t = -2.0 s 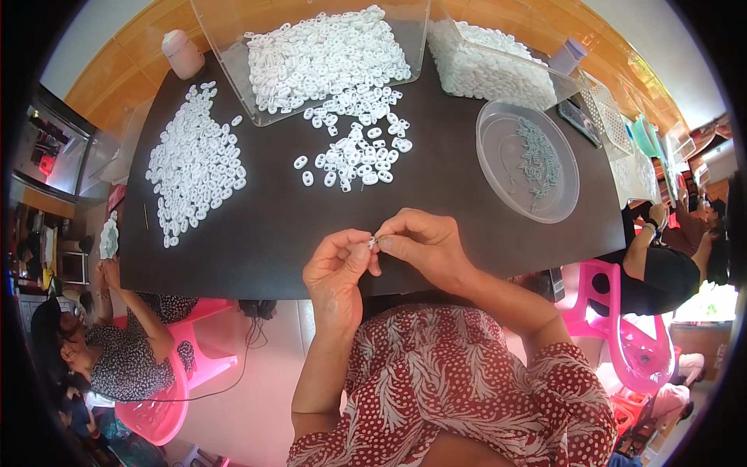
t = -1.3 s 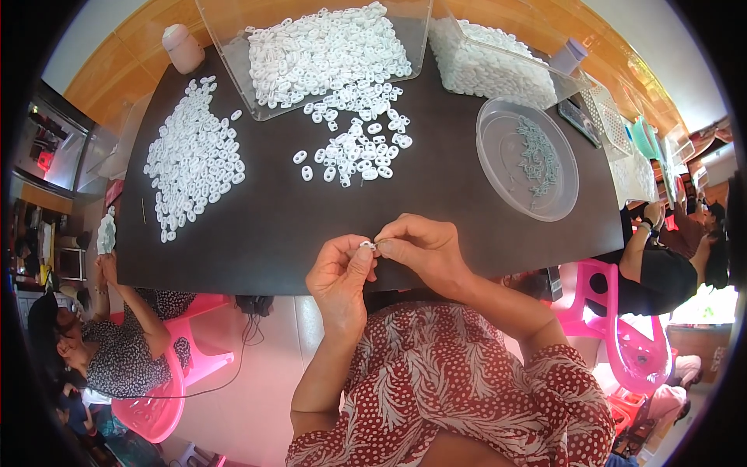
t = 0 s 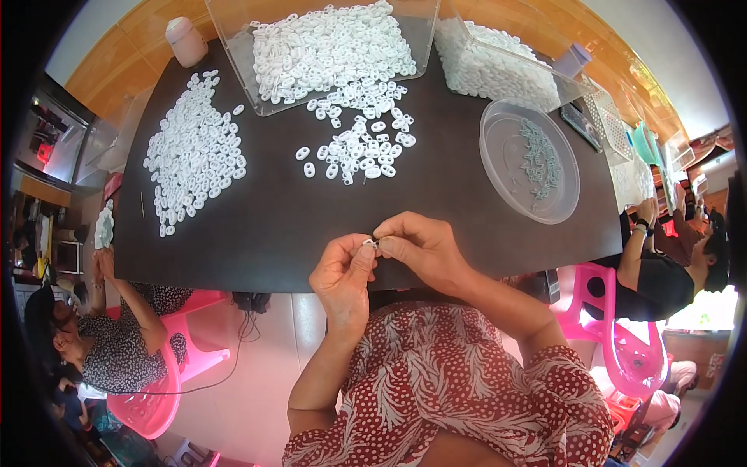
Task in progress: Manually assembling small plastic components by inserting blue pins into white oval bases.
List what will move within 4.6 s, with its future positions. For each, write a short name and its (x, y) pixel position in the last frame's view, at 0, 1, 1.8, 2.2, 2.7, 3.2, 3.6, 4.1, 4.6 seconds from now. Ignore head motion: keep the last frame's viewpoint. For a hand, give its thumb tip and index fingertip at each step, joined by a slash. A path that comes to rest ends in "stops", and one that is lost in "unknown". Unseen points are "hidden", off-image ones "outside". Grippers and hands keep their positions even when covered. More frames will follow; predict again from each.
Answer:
white oval two-hole cap: (388, 170) (388, 168) (384, 220) (381, 225) (377, 228) (373, 235) (375, 237) (376, 241) (379, 247)
left hand: (368, 245)/(368, 240) (363, 238)/(362, 232) (370, 238)/(368, 228) (374, 241)/(368, 228) (373, 242)/(365, 226) (370, 242)/(365, 224) (363, 241)/(365, 225) (363, 245)/(365, 230) (367, 254)/(368, 240)
right hand: (384, 242)/(382, 243) (395, 173)/(398, 166) (392, 220)/(386, 213) (388, 223)/(383, 220) (385, 229)/(379, 227) (385, 241)/(376, 229) (382, 249)/(378, 229) (383, 255)/(379, 231) (382, 259)/(381, 234)

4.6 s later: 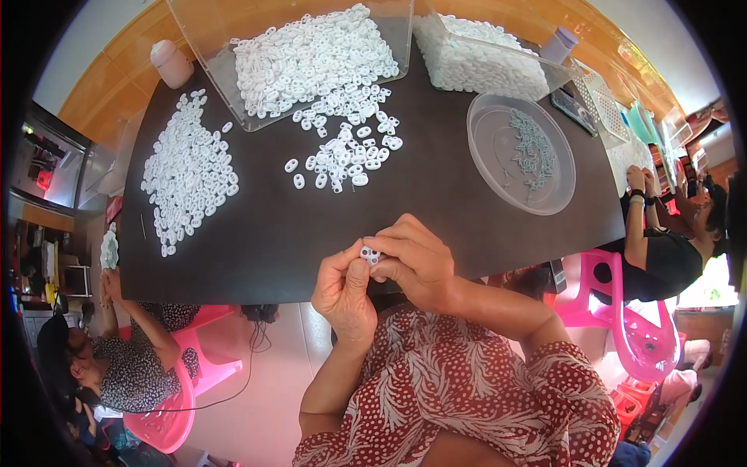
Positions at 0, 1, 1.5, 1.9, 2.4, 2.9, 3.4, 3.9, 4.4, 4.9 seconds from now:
white oval plastic base: (371, 259) (370, 262) (373, 270) (371, 266) (422, 93) outside hidden hidden hidden hidden
white oval two-hole cap: (370, 253) (370, 256) (373, 267) (371, 264) (422, 91) outside hidden hidden hidden hidden
left hand: (359, 261)/(359, 246) (355, 266)/(359, 249) (365, 280)/(362, 262) (359, 276)/(360, 261) (343, 218)/(343, 207) (337, 224)/(334, 217) (331, 215)/(329, 207) (296, 204)/(292, 195) (296, 181)/(287, 177) (290, 166)/(284, 162)
right hand: (375, 265)/(371, 240) (368, 274)/(374, 243) (372, 279)/(378, 254) (373, 269)/(377, 254) (431, 94)/(433, 84) outside (387, 165)/(376, 163) (360, 195)/(359, 191) (360, 205)/(363, 202) (375, 205)/(374, 203)

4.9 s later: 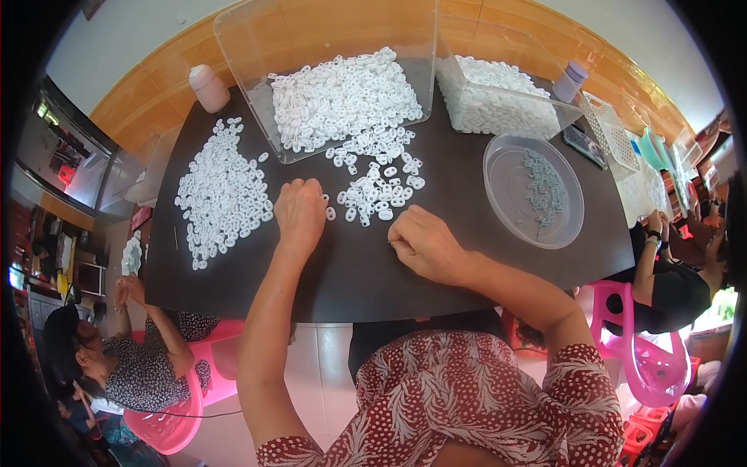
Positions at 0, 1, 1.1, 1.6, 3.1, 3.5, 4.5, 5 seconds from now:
white oval plastic base: (365, 221) (365, 221) (365, 221) hidden (394, 268) (390, 270) stops
white oval two-hole cap: (324, 200) (365, 243) stops
left hand: (321, 198)/(316, 194) (352, 236)/(349, 234) (351, 233)/(348, 230) (367, 219)/(358, 219) (394, 267)/(395, 264) (392, 270)/(392, 267) (392, 276)/(389, 275) (387, 273)/(389, 271)
right hand: (399, 239)/(398, 237) (422, 257)/(419, 250) (423, 257)/(418, 251) (421, 262)/(416, 256) (408, 268)/(406, 258) (404, 272)/(401, 261) (399, 277)/(395, 266) (399, 274)/(399, 269)

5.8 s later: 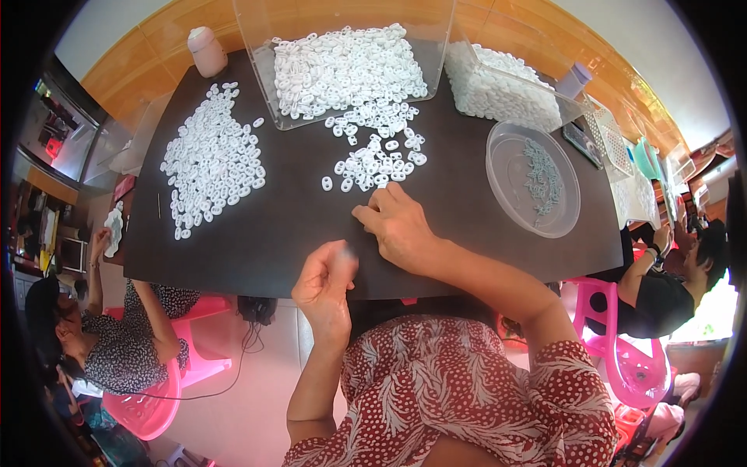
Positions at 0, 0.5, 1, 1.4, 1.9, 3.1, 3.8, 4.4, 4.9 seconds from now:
white oval plastic base: (348, 253) (355, 251) (370, 253) (371, 253) (372, 253) (390, 252) (390, 263) (390, 271) (395, 277)
white oval two-hole cap: (368, 225) (372, 230) (382, 237) (378, 239) (375, 241) (391, 246) (392, 257) (392, 266) (397, 273)
left hand: (345, 256)/(341, 242) (356, 253)/(355, 242) (370, 255)/(368, 241) (374, 256)/(365, 238) (374, 255)/(365, 237) (381, 250)/(381, 240) (381, 266)/(378, 244) (382, 276)/(381, 256) (387, 288)/(386, 267)
right hand: (374, 223)/(362, 214) (376, 233)/(369, 224) (387, 232)/(378, 228) (385, 236)/(376, 232) (384, 239)/(377, 234) (397, 260)/(396, 237) (392, 270)/(397, 244) (391, 279)/(397, 254) (393, 281)/(400, 261)

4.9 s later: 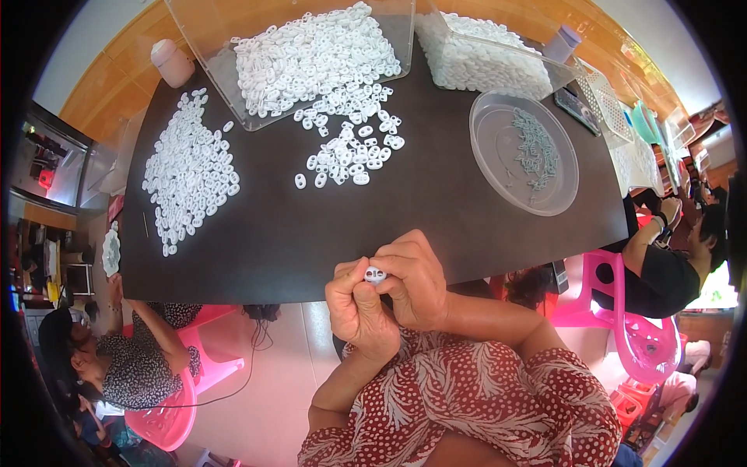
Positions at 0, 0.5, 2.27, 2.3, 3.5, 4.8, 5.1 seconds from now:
white oval plastic base: hidden hidden (331, 198) (332, 199) (358, 245) (347, 258) (370, 256)
left hand: (366, 289)/(365, 265) (362, 276)/(362, 259) (325, 200)/(324, 197) (325, 202)/(325, 199) (357, 243)/(361, 235) (348, 260)/(344, 251) (367, 257)/(363, 253)
right hand: (373, 280)/(378, 259) (371, 270)/(374, 257) (371, 288)/(358, 273) (373, 284)/(361, 273) (390, 194)/(389, 188) (392, 165)/(390, 159) (515, 169)/(517, 167)

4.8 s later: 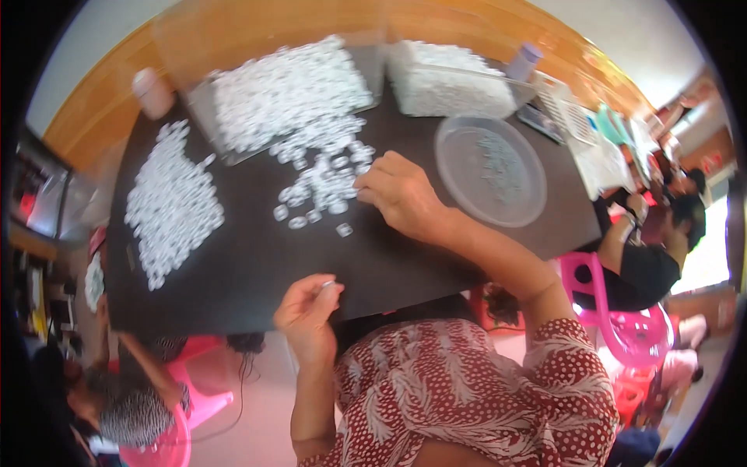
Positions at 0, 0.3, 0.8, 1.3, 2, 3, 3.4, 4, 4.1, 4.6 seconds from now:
white oval plastic base: (330, 284) (352, 280) (368, 275) (370, 271) (368, 273) (367, 279) (359, 278) (349, 281) (344, 279) (300, 272)
small blue pin: hidden hidden hidden hidden (377, 273) (371, 278) (365, 277) (352, 277) (348, 275) (307, 268)
left hand: (331, 286)/(327, 277) (350, 281)/(345, 278) (369, 276)/(365, 273) (370, 271)/(367, 267) (369, 275)/(365, 266) (369, 282)/(364, 278) (362, 281)/(357, 271) (351, 282)/(347, 276) (346, 280)/(343, 274) (302, 276)/(294, 261)
right hand: (366, 193)/(364, 188) (482, 187)/(484, 185) (474, 190)/(476, 189) (473, 187)/(474, 186) (384, 272)/(384, 265) (376, 277)/(374, 271) (372, 276)/(373, 269) (357, 275)/(362, 275) (352, 275)/(358, 274) (311, 221)/(307, 218)

